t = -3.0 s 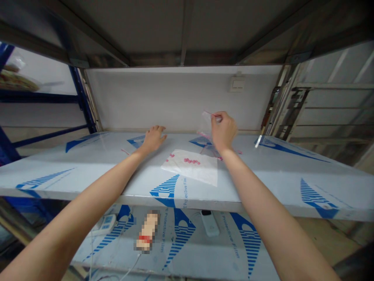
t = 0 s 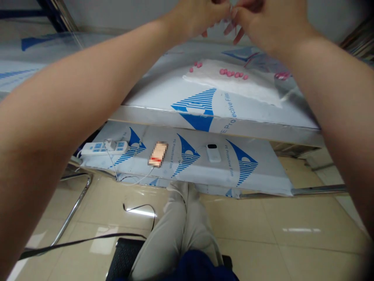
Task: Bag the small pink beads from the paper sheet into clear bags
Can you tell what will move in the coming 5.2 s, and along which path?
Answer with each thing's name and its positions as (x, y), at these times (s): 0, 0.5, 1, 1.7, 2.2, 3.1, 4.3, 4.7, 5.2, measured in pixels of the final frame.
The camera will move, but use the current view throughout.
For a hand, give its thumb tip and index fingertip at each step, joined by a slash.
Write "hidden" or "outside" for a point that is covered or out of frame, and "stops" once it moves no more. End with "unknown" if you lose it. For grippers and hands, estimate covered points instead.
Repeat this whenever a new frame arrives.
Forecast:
small clear plastic bag: (228, 20) (233, 16) outside (231, 31) (230, 15) (200, 2) (213, 31) (209, 33) (194, 30)
small pink bead: (199, 65) (199, 65) (199, 65) (199, 65) (199, 65) (199, 65) (226, 6) outside (190, 84)
left hand: (225, 7)/(224, 20) outside/(228, 20) outside/(220, 21) (230, 41)/outside (238, 35)/outside (219, 4)/outside (234, 26)/(225, 18) (229, 23)/(220, 20) (216, 19)/(209, 17)

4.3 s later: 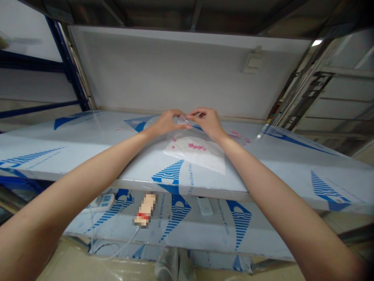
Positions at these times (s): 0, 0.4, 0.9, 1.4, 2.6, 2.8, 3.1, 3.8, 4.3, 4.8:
small clear plastic bag: (182, 127) (180, 127) (172, 124) (167, 124) (160, 111) (154, 115) (155, 114) (181, 123) (171, 120) (174, 125)
small pink bead: (187, 117) (189, 114) (168, 159) hidden (134, 154) (130, 153) (134, 148) (185, 115) hidden hidden
small pink bead: (174, 147) (174, 147) (174, 147) (174, 147) (174, 147) (174, 147) (174, 147) (174, 147) (175, 140) (192, 112)
left hand: (191, 128)/(188, 121) (189, 126)/(186, 121) (183, 121)/(180, 118) (178, 120)/(174, 117) (168, 105)/(165, 103) (160, 103)/(157, 102) (163, 104)/(159, 103) (190, 125)/(185, 117) (181, 117)/(178, 110) (185, 123)/(182, 117)
right hand: (186, 116)/(187, 117) (188, 113)/(187, 116) (170, 159)/(169, 157) (146, 165)/(138, 170) (153, 135)/(153, 134) (122, 162)/(127, 155) (137, 149)/(136, 146) (185, 114)/(184, 116) (176, 139)/(175, 137) (188, 115)/(187, 115)

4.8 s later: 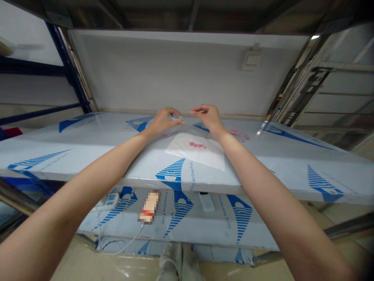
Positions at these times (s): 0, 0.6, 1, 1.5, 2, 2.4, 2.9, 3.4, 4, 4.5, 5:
small clear plastic bag: (175, 125) (171, 124) (165, 122) (175, 127) (177, 125) (175, 125) (180, 129) (174, 125) (180, 127) (180, 127) (184, 121)
small pink bead: hidden (190, 143) (189, 142) (191, 117) hidden hidden hidden hidden hidden hidden hidden
small pink bead: hidden hidden hidden hidden (190, 144) (189, 144) (188, 120) hidden hidden hidden hidden
small pink bead: hidden hidden hidden hidden hidden hidden (192, 144) (190, 141) (193, 113) (188, 117) hidden
left hand: (185, 122)/(182, 117) (181, 120)/(178, 114) (176, 118)/(172, 114) (187, 124)/(184, 120) (188, 122)/(186, 118) (185, 120)/(182, 117) (193, 127)/(189, 124) (185, 121)/(182, 117) (191, 124)/(189, 120) (191, 123)/(189, 120) (189, 117)/(187, 108)
right hand: (187, 114)/(187, 114) (189, 121)/(188, 121) (190, 143)/(189, 142) (188, 120)/(189, 121) (190, 117)/(191, 119) (190, 145)/(189, 144) (186, 121)/(187, 122) (191, 141)/(190, 139) (190, 114)/(191, 114) (186, 116)/(188, 119) (184, 116)/(189, 119)

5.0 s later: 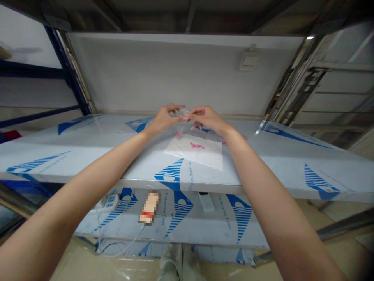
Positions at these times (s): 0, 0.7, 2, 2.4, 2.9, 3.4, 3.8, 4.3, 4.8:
small clear plastic bag: (182, 123) (183, 119) (182, 122) (217, 131) (238, 134) (232, 138) stops
small clear plastic bag: hidden hidden hidden hidden (153, 128) (158, 125) (159, 125) stops
left hand: (187, 118)/(185, 109) (179, 106)/(177, 109) (184, 111)/(184, 114) (161, 128)/(158, 123) (155, 124)/(157, 126) (158, 122)/(158, 123) (161, 124)/(158, 123) (166, 126)/(159, 124) (167, 125)/(159, 126)
right hand: (183, 117)/(187, 120) (189, 111)/(190, 108) (190, 115)/(191, 117) (215, 121)/(219, 121) (212, 121)/(217, 121) (189, 130)/(190, 137) (191, 134)/(192, 142) stops

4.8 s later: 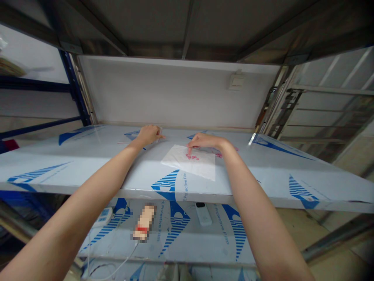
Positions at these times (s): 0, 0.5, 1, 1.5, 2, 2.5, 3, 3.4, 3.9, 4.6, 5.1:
small clear plastic bag: (159, 137) (158, 136) (158, 136) (158, 136) (167, 132) (183, 138) (181, 134) (183, 135) (180, 137) (182, 135) (184, 135)
left hand: (165, 137)/(157, 138) (165, 136)/(156, 137) (164, 136)/(156, 138) (164, 136)/(156, 138) (170, 128)/(164, 134) (183, 135)/(177, 138) (182, 134)/(178, 139) (182, 134)/(178, 139) (178, 132)/(176, 139) (182, 131)/(179, 137) (179, 132)/(179, 129)
right hand: (188, 148)/(189, 155) (192, 148)/(193, 156) (192, 148)/(194, 155) (195, 149)/(198, 155) (186, 134)/(186, 141) (178, 134)/(178, 138) (183, 135)/(179, 139) (185, 136)/(182, 140) (177, 133)/(178, 141) (181, 128)/(185, 136) (187, 131)/(188, 134)

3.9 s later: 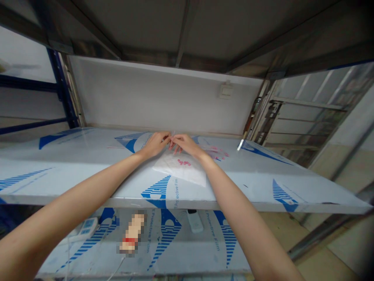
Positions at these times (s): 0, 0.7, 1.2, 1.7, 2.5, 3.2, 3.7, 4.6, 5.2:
small pink bead: hidden hidden hidden (178, 160) (178, 157) (179, 142) hidden hidden hidden
small pink bead: hidden hidden hidden hidden hidden (180, 163) (180, 163) (178, 142) hidden
left hand: (171, 137)/(169, 145) (174, 136)/(171, 142) (171, 137)/(172, 134) (179, 150)/(182, 128) (176, 148)/(175, 136) (180, 149)/(180, 143) (178, 146)/(177, 142) (180, 148)/(180, 145) (178, 147)/(178, 143)
right hand: (169, 138)/(171, 146) (173, 134)/(178, 142) (179, 137)/(180, 140) (179, 138)/(178, 140) (179, 155)/(179, 155) (178, 143)/(178, 144) (182, 156)/(181, 155) (179, 143)/(178, 144) (181, 161)/(180, 160)

